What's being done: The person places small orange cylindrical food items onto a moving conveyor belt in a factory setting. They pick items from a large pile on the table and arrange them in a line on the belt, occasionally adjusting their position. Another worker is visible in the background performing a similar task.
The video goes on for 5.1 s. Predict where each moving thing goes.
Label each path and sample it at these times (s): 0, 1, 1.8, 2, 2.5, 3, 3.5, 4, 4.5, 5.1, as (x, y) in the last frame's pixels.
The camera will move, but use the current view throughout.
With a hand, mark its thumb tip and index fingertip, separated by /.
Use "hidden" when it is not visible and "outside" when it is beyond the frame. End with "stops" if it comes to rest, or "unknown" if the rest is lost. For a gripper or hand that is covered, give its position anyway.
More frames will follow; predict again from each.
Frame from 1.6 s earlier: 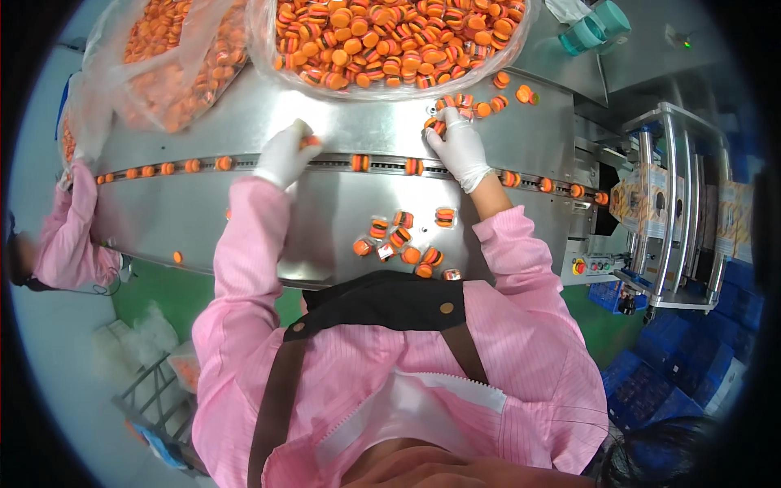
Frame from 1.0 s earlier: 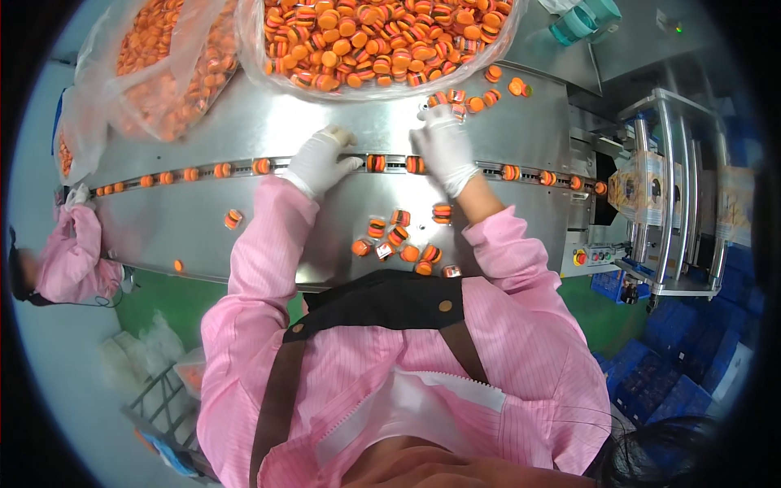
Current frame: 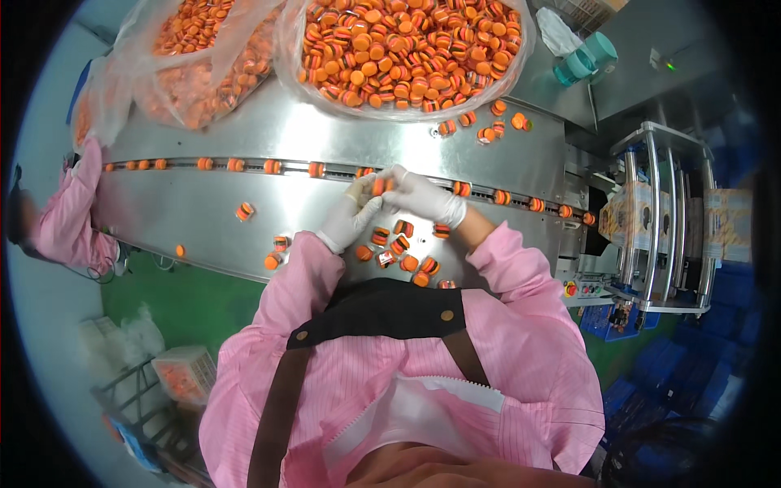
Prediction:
orange burger-shaped candy: (382, 185) (345, 214) (343, 214) (343, 215) (343, 216) (341, 216) stops
left hand: (381, 201)/(379, 180) (356, 214)/(355, 208) (354, 215)/(355, 207) (354, 218)/(355, 207) (353, 218)/(354, 207) (350, 219)/(351, 208) (347, 219)/(349, 207) (345, 220)/(347, 208) (343, 221)/(345, 211) (337, 218)/(338, 210)
right hand: (384, 195)/(377, 185) (362, 54)/(377, 28) (369, 84)/(370, 60) (369, 89)/(367, 65) (384, 125)/(369, 102) (458, 156)/(450, 131) (493, 201)/(511, 194) (527, 202)/(542, 198) (551, 212)/(554, 206) (562, 215)/(571, 212)

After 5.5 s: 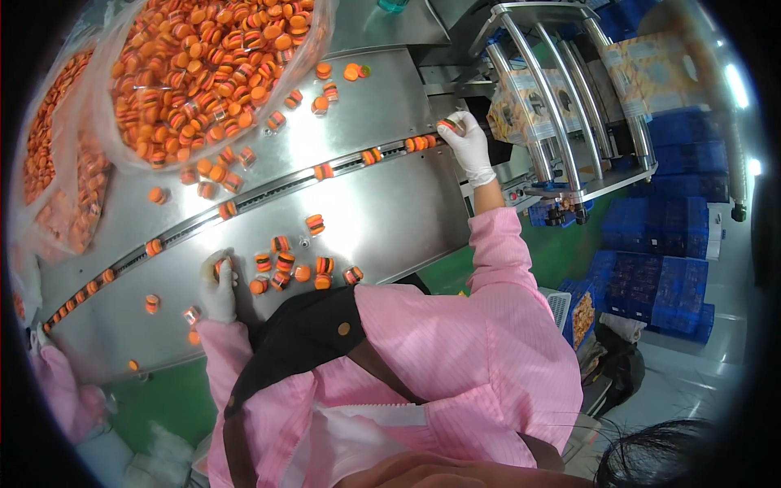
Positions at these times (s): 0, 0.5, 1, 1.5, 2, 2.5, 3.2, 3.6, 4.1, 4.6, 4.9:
orange burger-shaped candy: (220, 267) (213, 278) (258, 210) (425, 180) (425, 180) (425, 180) (425, 180) (425, 180) hidden hidden hidden
orange burger-shaped candy: (447, 126) (386, 191) (347, 209) (351, 212) (352, 211) (346, 209) (329, 218) (319, 223) stops
orange burger-shaped candy: hidden hidden hidden (208, 188) (237, 179) (258, 205) (292, 245) (276, 247) (299, 225) (358, 193) (356, 200)
left hand: (225, 264)/(224, 255) (222, 265)/(218, 252) (279, 180)/(270, 184) (223, 192)/(201, 180) (235, 181)/(235, 173) (330, 217)/(327, 193) (296, 255)/(285, 241) (286, 256)/(269, 246) (239, 206)/(228, 186) (231, 171)/(231, 165) (214, 209)/(214, 207)
right hand: (440, 127)/(448, 124) (384, 194)/(389, 187) (346, 217)/(350, 207) (347, 217)/(353, 210) (349, 217)/(353, 208) (345, 218)/(348, 203) (296, 249)/(283, 232) (283, 250)/(265, 229) (298, 220)/(286, 214) (352, 198)/(346, 183) (349, 205)/(345, 194)

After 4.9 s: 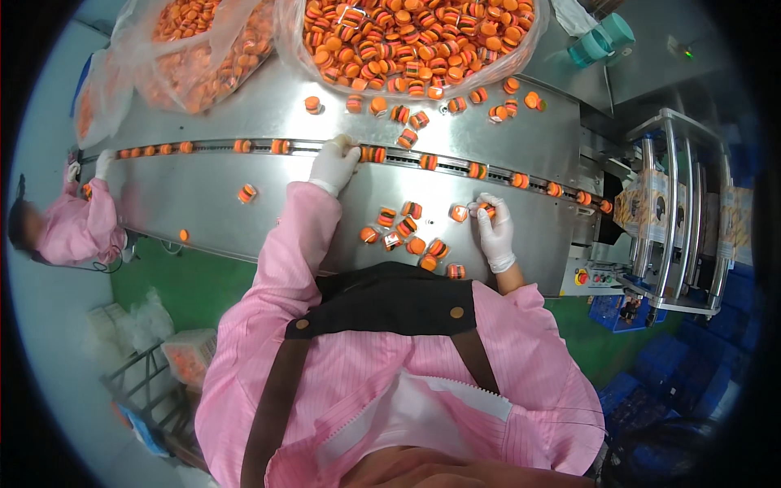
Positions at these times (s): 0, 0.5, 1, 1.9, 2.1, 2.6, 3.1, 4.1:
orange burger-shaped candy: (487, 210) (483, 212) (488, 200) (496, 178) (514, 179) (557, 182) (500, 225) (495, 227)
orange burger-shaped candy: (312, 105) (312, 105) (312, 105) (312, 105) (312, 105) (308, 106) (225, 132) (352, 152)
left hand: (357, 148)/(356, 146) (410, 148)/(418, 136) (419, 122)/(421, 107) (342, 142)/(331, 143) (326, 122)/(316, 114) (312, 111)/(312, 103) (218, 131)/(220, 122) (355, 125)/(360, 110)

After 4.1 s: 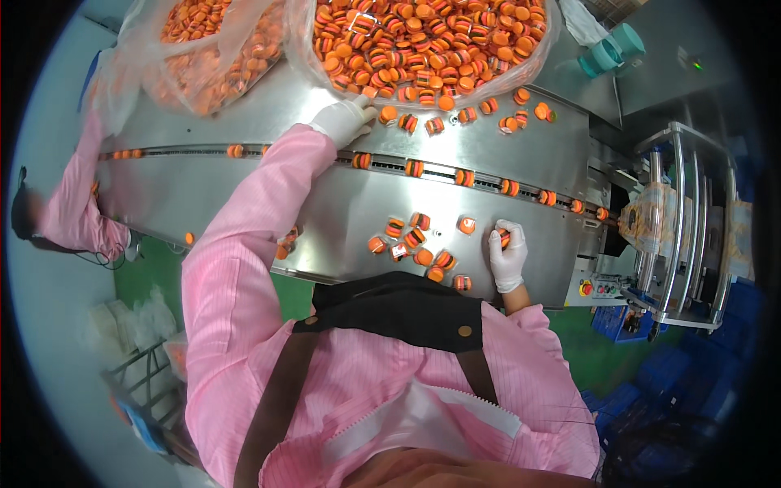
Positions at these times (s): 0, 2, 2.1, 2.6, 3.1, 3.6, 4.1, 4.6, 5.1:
orange burger-shaped candy: (503, 238) (497, 235) (497, 235) (504, 226) (471, 186) hidden hidden hidden hidden
orange burger-shaped candy: (434, 126) (434, 126) (434, 126) (389, 116) (390, 112) (384, 109) (399, 165) hidden hidden
orange burger-shaped candy: (466, 115) (466, 115) (466, 115) (466, 115) (466, 115) (466, 115) (462, 142) (456, 171) (460, 216)
left hand: (365, 132)/(370, 117) (397, 119)/(402, 105) (407, 129)/(415, 114) (392, 127)/(392, 116) (361, 149)/(362, 132) (390, 115)/(395, 108) (396, 148)/(388, 136) (432, 107)/(429, 96) (353, 135)/(344, 129)
right hand: (495, 232)/(499, 226) (488, 229)/(492, 225) (489, 229)/(493, 225) (494, 226)/(499, 217) (465, 192)/(471, 172) (451, 158)/(458, 147) (420, 134)/(436, 116) (443, 174)/(443, 162) (456, 209)/(460, 200)

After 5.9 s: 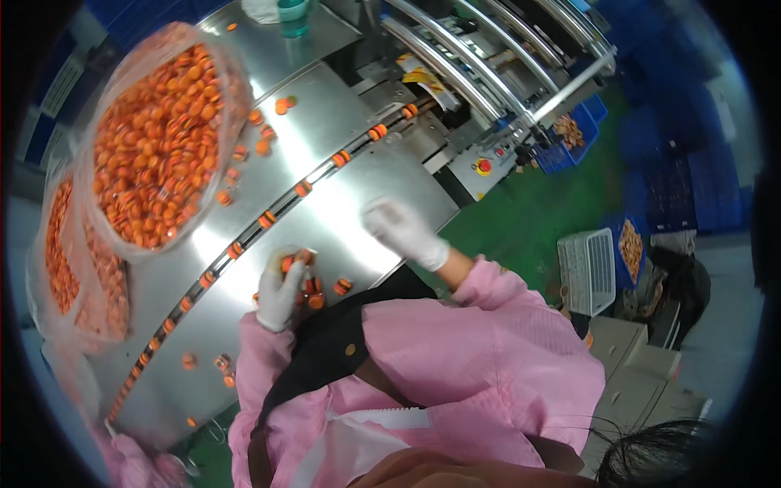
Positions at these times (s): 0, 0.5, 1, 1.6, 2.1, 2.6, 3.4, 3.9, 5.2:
orange burger-shaped candy: (288, 264) (248, 312) (242, 326) (232, 331) (234, 333) stops
left hand: (298, 265)/(298, 251) (241, 318)/(241, 306) (233, 333)/(232, 321) (232, 331)/(230, 322) (242, 323)/(233, 320) (257, 336)/(245, 338) (261, 340)/(256, 339) (261, 342)/(258, 341) (263, 347)/(259, 344)
right hand: (373, 215)/(367, 215) (484, 156)/(495, 155) (477, 156)/(493, 150) (473, 201)/(479, 191) (445, 182)/(445, 173) (444, 184)/(444, 176) (447, 184)/(447, 177) (444, 179)/(437, 168) (284, 118)/(285, 112)

